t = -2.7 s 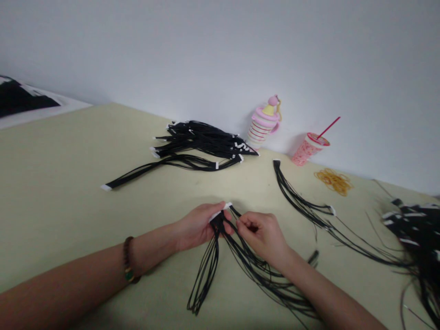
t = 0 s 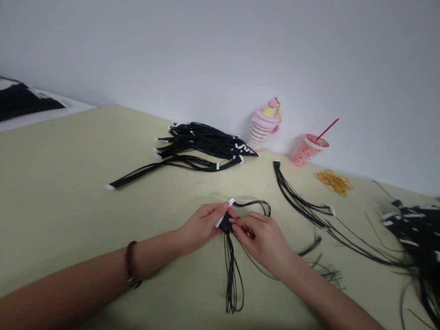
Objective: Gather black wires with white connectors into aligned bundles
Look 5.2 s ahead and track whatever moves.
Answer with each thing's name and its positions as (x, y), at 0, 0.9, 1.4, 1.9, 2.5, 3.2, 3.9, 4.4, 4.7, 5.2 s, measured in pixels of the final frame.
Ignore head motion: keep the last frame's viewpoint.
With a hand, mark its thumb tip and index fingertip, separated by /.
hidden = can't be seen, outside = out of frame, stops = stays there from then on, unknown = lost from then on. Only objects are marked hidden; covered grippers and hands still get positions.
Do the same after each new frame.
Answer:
black wire harness with white connectors: (234, 235) (239, 240) (234, 241) (234, 242) (235, 242) (239, 242) (237, 237) (233, 230) (234, 228) (240, 234)
left hand: (231, 204)/(238, 216) (228, 201)/(234, 216) (227, 202)/(233, 218) (227, 202)/(233, 219) (228, 201)/(234, 220) (231, 204)/(238, 222) (225, 199)/(231, 213) (224, 198)/(231, 211) (224, 199)/(232, 210) (227, 200)/(234, 214)
right hand: (237, 226)/(236, 230) (399, 171)/(400, 173) (241, 222)/(240, 228) (242, 225)/(242, 234) (241, 222)/(242, 234) (250, 209)/(253, 212) (264, 206)/(262, 201) (238, 227)/(237, 235) (243, 224)/(240, 226) (298, 223)/(286, 217)

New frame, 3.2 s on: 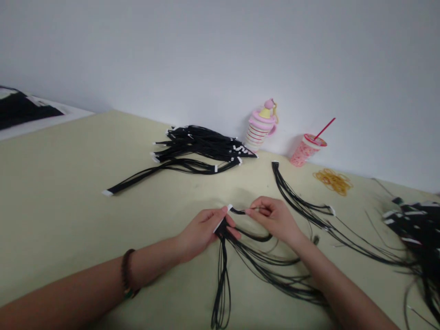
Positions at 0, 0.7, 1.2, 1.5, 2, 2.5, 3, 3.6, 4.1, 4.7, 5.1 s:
black wire harness with white connectors: (237, 245) (235, 240) (231, 233) (232, 231) (237, 236) (238, 237) (238, 236) (236, 252) (233, 249) (233, 250) (233, 259)
left hand: (228, 206)/(236, 225) (223, 202)/(229, 216) (222, 200)/(229, 213) (222, 202)/(230, 212) (225, 203)/(232, 217) (225, 203)/(231, 216) (225, 202)/(232, 216) (229, 207)/(234, 227) (226, 205)/(231, 222) (227, 205)/(232, 223) (231, 212)/(235, 234)
right hand: (248, 211)/(251, 214) (262, 208)/(259, 203) (236, 230)/(235, 238) (241, 226)/(238, 228) (294, 224)/(282, 219) (284, 213)/(276, 190) (263, 286)/(250, 267) (269, 212)/(258, 206) (244, 233)/(245, 244) (244, 234)/(243, 242) (238, 233)/(238, 242)

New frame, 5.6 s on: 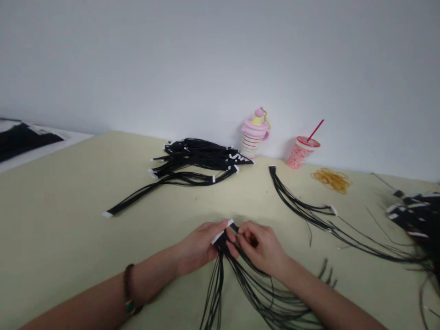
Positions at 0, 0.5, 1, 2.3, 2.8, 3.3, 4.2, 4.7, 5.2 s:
black wire harness with white connectors: (233, 263) (240, 264) (238, 261) (248, 279) (249, 280) (253, 276) (253, 278) (253, 282) (250, 287)
left hand: (229, 218)/(236, 239) (230, 223)/(237, 243) (226, 216)/(230, 231) (241, 255)/(250, 264) (244, 254)/(251, 267) (234, 239)/(244, 256) (237, 240)/(247, 258) (240, 244)/(248, 262) (237, 239)/(247, 260)
right hand: (242, 239)/(241, 244) (275, 229)/(278, 233) (279, 227)/(278, 232) (252, 288)/(247, 287) (260, 286)/(253, 282) (403, 249)/(381, 274) (294, 250)/(301, 265) (300, 233)/(303, 241) (271, 247)/(269, 245)

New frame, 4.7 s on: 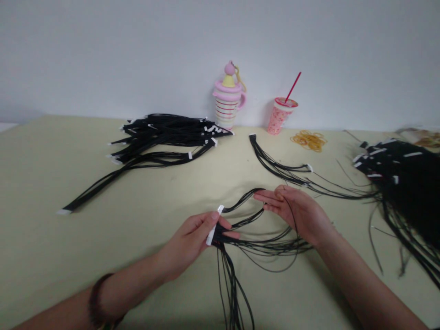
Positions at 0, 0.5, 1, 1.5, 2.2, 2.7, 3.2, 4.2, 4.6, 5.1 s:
black wire harness with white connectors: (235, 242) (233, 247) (232, 255) (233, 260) (235, 263) (235, 263) (235, 252) (234, 240) (233, 237) (232, 255)
left hand: (220, 213)/(230, 227) (217, 210)/(229, 225) (220, 218)/(231, 233) (222, 220)/(234, 239) (225, 222)/(237, 242) (224, 221)/(236, 242) (220, 215)/(229, 229) (216, 212)/(226, 223) (215, 212)/(223, 221) (220, 215)/(227, 231)
right hand: (276, 192)/(279, 199) (250, 209)/(248, 209) (238, 229)/(227, 223) (236, 230)/(240, 226) (236, 231)/(241, 226) (239, 235)/(243, 231) (264, 206)/(266, 207) (245, 240)/(239, 239) (337, 210)/(343, 221) (290, 194)/(284, 186)

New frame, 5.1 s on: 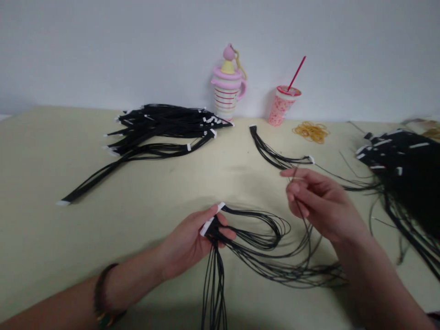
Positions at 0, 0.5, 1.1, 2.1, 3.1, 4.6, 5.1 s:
black wire harness with white connectors: (231, 245) (231, 250) (230, 250) (236, 246) (231, 229) (234, 233) (233, 239)
right hand: (291, 184)/(285, 176) (242, 230)/(240, 239) (242, 230)/(242, 238) (284, 188)/(283, 194) (238, 232)/(232, 228) (231, 231)/(224, 222) (303, 197)/(298, 208)

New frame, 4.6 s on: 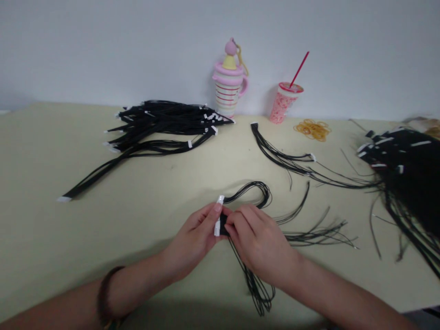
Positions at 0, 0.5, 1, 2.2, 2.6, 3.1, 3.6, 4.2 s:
black wire harness with white connectors: (235, 229) (235, 235) (234, 236) (230, 252) (229, 252) (230, 253) (230, 254) (231, 258)
left hand: (223, 206)/(232, 215) (218, 202)/(228, 215) (219, 200)/(227, 214) (221, 205)/(226, 223) (220, 205)/(226, 223) (222, 207)/(228, 228) (223, 209)/(230, 229) (227, 212)/(232, 235)
right hand: (232, 227)/(225, 219) (305, 194)/(300, 205) (410, 143)/(370, 163) (236, 218)/(228, 220) (234, 220)/(230, 224) (233, 225)/(229, 229) (235, 228)/(229, 233) (238, 229)/(230, 239)

